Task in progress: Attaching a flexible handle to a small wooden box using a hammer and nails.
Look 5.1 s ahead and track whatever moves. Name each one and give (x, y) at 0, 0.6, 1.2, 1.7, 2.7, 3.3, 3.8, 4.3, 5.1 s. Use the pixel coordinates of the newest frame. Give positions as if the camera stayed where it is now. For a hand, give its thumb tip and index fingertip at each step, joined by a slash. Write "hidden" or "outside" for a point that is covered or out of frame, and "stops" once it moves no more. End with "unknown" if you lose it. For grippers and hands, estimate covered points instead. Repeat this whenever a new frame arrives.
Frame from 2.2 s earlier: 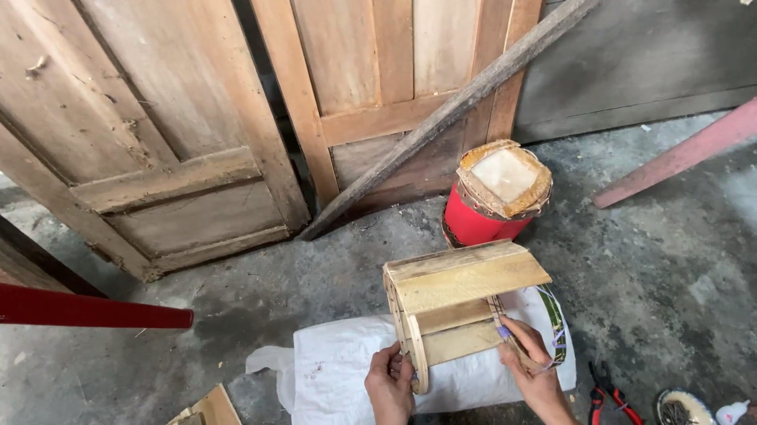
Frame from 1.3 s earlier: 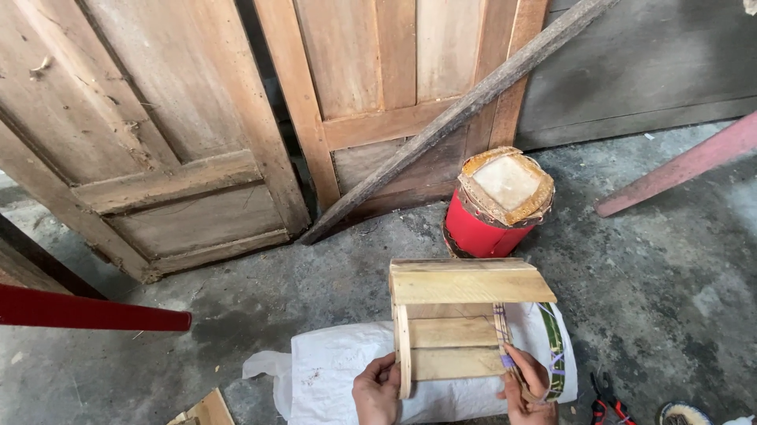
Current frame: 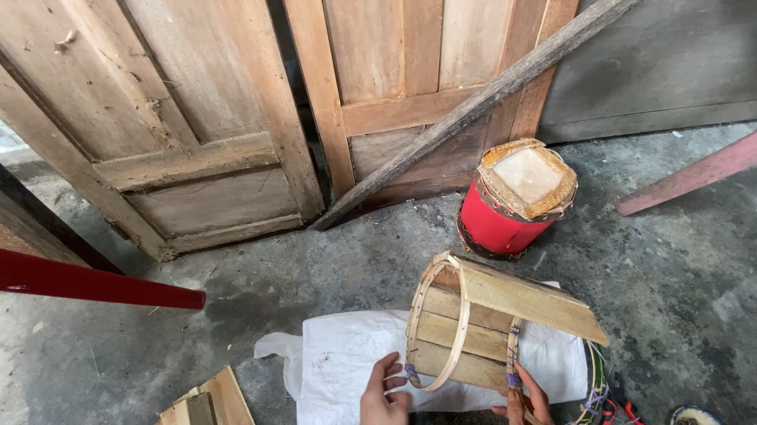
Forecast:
rusty hammer: hidden hidden hidden hidden hidden hidden (474, 384) (457, 364) (450, 363)
left hand: (399, 397)/(396, 357) (417, 401)/(421, 382) (435, 391)/(425, 378) (419, 394)/(419, 371) (422, 397)/(422, 372) (419, 394)/(418, 369) (421, 395)/(421, 370) stops
right hand: (513, 393)/(519, 367) (520, 383)/(526, 357) (523, 366)/(526, 341) (522, 371)/(524, 347) unknown

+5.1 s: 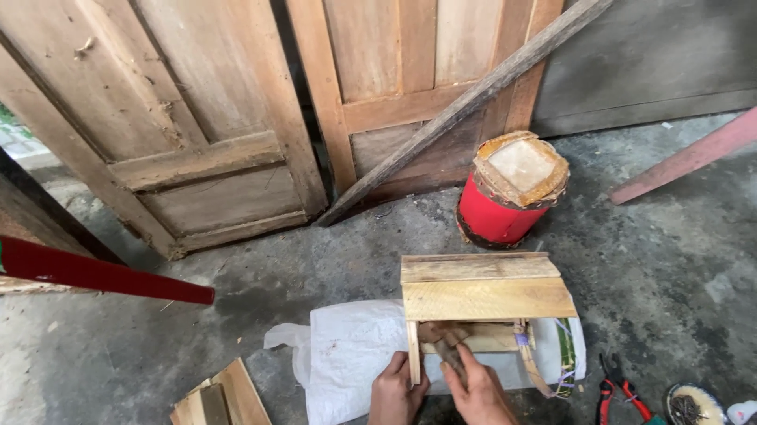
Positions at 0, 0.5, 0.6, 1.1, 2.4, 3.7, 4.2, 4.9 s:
right hand: (449, 370)/(455, 347) (457, 367)/(459, 345) (456, 371)/(458, 350) (450, 373)/(451, 350) (450, 376)/(449, 350) (456, 381)/(452, 354) (462, 382)/(461, 359) (454, 375)/(454, 353)

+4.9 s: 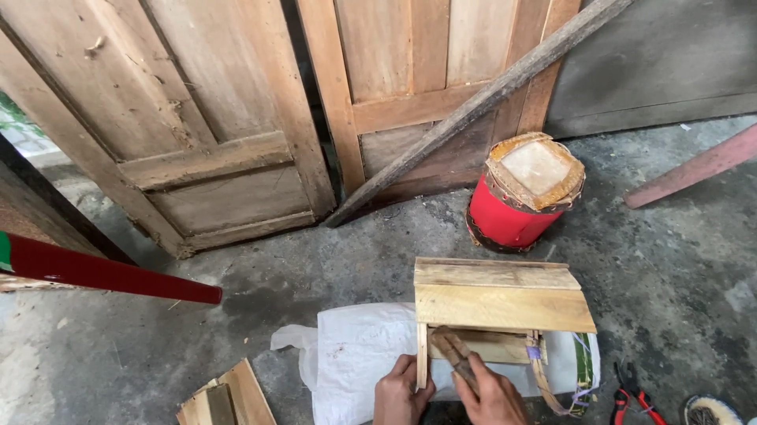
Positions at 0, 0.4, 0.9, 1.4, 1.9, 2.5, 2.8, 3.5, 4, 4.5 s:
rusty hammer: (457, 357) (457, 359) (473, 357) (476, 356) (454, 357) (467, 353) (463, 352) (463, 354) (459, 351) (454, 355)
right hand: (462, 381)/(462, 358) (457, 380)/(456, 356) (472, 384)/(472, 367) (476, 381)/(476, 357) (463, 379)/(457, 355) (470, 375)/(467, 346) (464, 375)/(462, 353) (464, 379)/(463, 359) (459, 377)/(459, 358) (452, 378)/(446, 339)

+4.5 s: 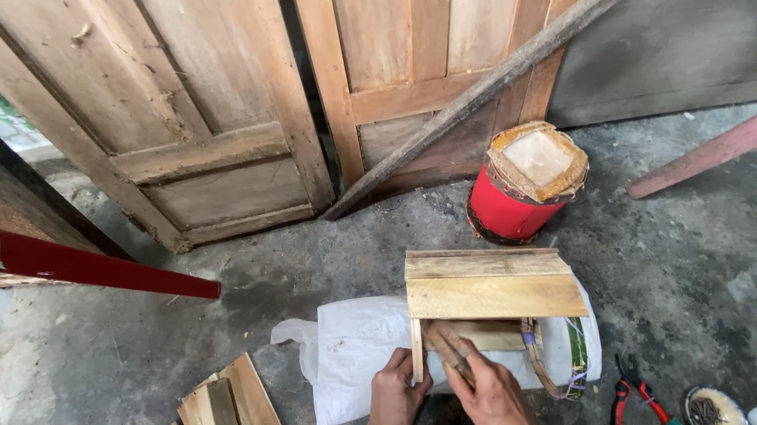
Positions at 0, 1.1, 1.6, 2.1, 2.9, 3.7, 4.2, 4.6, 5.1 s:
curved wooden slat box with bamboo hoops: (496, 313) (496, 306) (491, 301) (501, 308) (523, 312) (460, 310) (463, 324) (463, 337) (405, 307)
rusty hammer: (452, 351) (473, 381) hidden hidden hidden hidden hidden hidden hidden
left hand: (424, 380)/(424, 362) (424, 382)/(423, 358) (424, 377)/(421, 358) (412, 376)/(424, 357) (418, 338)/(426, 340) (392, 361)/(392, 358) (380, 352)/(376, 329) (396, 342)/(393, 315) (356, 342)/(349, 326)
right hand: (450, 373)/(444, 334) (468, 396)/(452, 367) unknown

